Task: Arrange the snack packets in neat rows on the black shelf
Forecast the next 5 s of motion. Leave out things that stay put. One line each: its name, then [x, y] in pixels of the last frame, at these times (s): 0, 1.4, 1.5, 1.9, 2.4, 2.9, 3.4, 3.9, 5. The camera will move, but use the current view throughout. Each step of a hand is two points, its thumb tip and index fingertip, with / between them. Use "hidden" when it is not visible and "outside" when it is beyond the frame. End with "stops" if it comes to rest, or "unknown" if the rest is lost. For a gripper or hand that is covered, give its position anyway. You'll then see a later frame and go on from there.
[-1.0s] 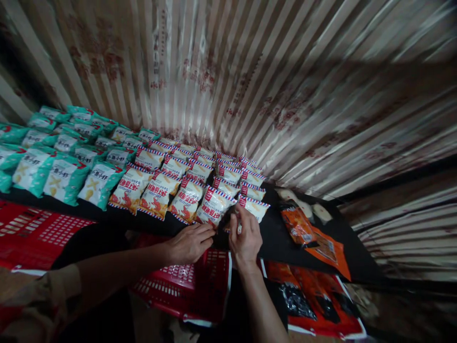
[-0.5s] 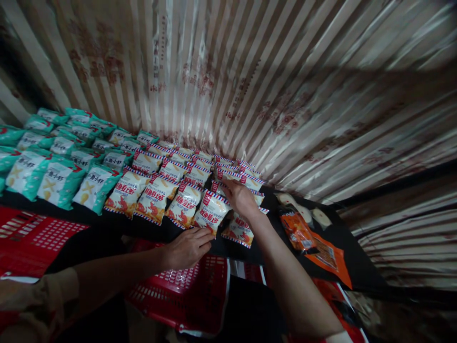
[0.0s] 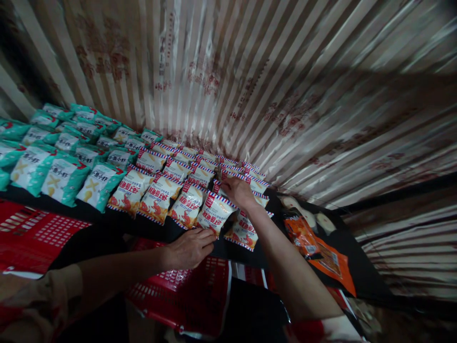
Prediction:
left hand: [207, 253]/[212, 249] [216, 180]/[221, 181] [218, 172]/[221, 174] [220, 168]/[222, 169] [216, 166]/[218, 169] [217, 163]/[219, 166] [217, 160]/[217, 164] [216, 161]/[216, 165] [216, 163]/[217, 168]
right hand: [223, 185]/[222, 188] [233, 175]/[233, 174] [234, 175]/[233, 175] [234, 174]/[231, 173] [229, 173]/[224, 172] [234, 166]/[231, 165] [231, 166]/[230, 166] [229, 165]/[228, 165] [229, 158]/[227, 158]

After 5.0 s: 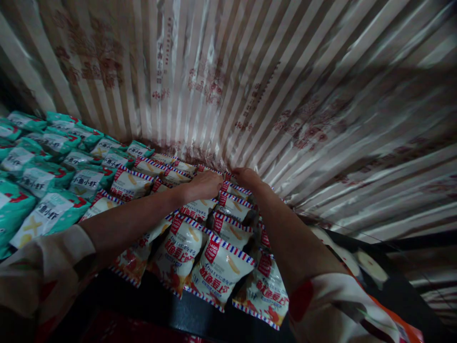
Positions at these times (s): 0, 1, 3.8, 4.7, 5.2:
white snack packet with striped edges: hidden hidden [350, 282] [281, 221] [282, 224]
left hand: [218, 185]/[219, 191] [216, 184]/[220, 183] outside/[330, 330] [246, 198]/[254, 198] [251, 197]/[254, 195]
right hand: [235, 176]/[231, 175] [230, 174]/[228, 175] [327, 215]/[310, 208] [293, 209]/[272, 216] unknown

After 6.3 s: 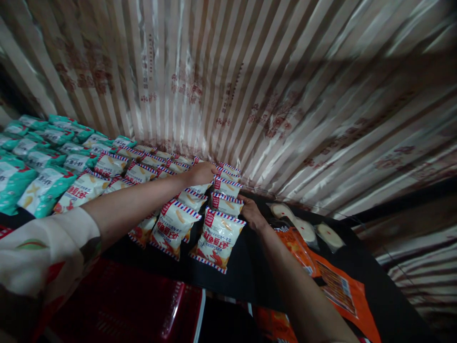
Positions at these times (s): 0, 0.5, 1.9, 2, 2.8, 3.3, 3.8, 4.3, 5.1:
white snack packet with striped edges: [226, 205] [226, 205] [222, 204] [221, 204] [221, 204] [220, 204] [219, 204] [218, 202] [216, 201]
right hand: [227, 206]/[228, 198] [227, 204]/[228, 197] [228, 209]/[226, 205] [227, 208]/[225, 205] [233, 224]/[230, 217] [229, 226]/[226, 220] [223, 230]/[221, 224] [218, 226]/[221, 223] [214, 253]/[216, 240]

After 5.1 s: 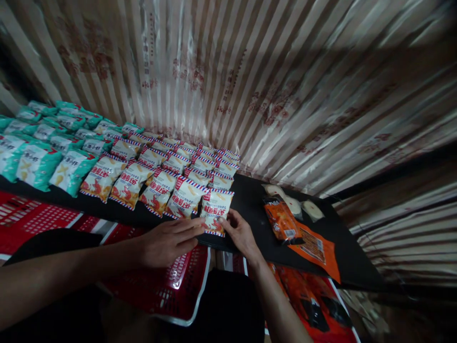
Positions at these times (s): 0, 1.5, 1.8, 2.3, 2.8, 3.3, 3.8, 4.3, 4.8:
white snack packet with striped edges: [216, 212] [213, 206] stops
left hand: [188, 244]/[199, 245] [180, 241]/[196, 229] [180, 241]/[196, 229] [184, 231]/[192, 211] [185, 230]/[193, 211] [187, 226]/[190, 203] [185, 223]/[188, 201] [185, 225]/[190, 205] [185, 224]/[191, 205]
right hand: [220, 219]/[221, 211] [211, 218]/[225, 210] [211, 218]/[225, 210] [209, 217]/[234, 206] [210, 217]/[231, 206] [209, 215]/[230, 206] [209, 214]/[229, 206] [210, 214]/[229, 206] [211, 217]/[228, 207]

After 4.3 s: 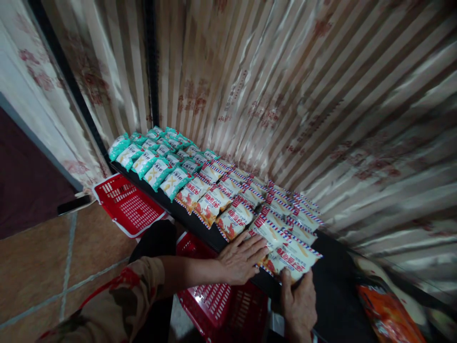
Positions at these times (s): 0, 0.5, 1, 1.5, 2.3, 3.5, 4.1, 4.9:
left hand: [261, 270]/[268, 251] [260, 270]/[269, 251] [257, 264]/[269, 249] [257, 264]/[270, 249] [256, 266]/[271, 253] [257, 267]/[271, 257] [249, 265]/[261, 259] [232, 272]/[247, 260]
right hand: [287, 269]/[307, 268] [289, 274]/[307, 269] [289, 275]/[310, 269] [295, 278]/[311, 271] [305, 221]/[300, 214] unknown

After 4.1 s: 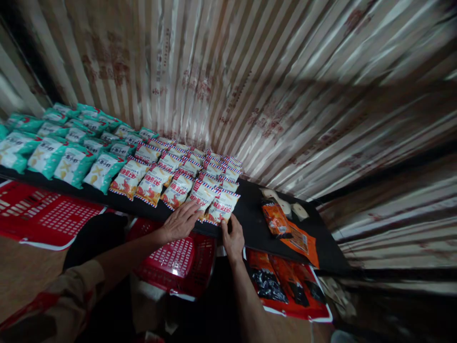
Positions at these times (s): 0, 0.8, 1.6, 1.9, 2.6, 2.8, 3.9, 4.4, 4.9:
left hand: [193, 221]/[202, 213] [181, 232]/[191, 218] [163, 204]/[163, 187] [152, 196]/[152, 181] [126, 189]/[123, 173] [118, 187]/[114, 170] [84, 167]/[82, 150] [90, 167]/[88, 151] [89, 166]/[89, 150]
right hand: [226, 221]/[230, 214] [225, 221]/[227, 213] [225, 219]/[228, 213] [224, 219]/[226, 214] [226, 218]/[230, 212] [238, 216]/[236, 212] [93, 184]/[92, 170] [94, 182]/[94, 168] [95, 181]/[94, 166]

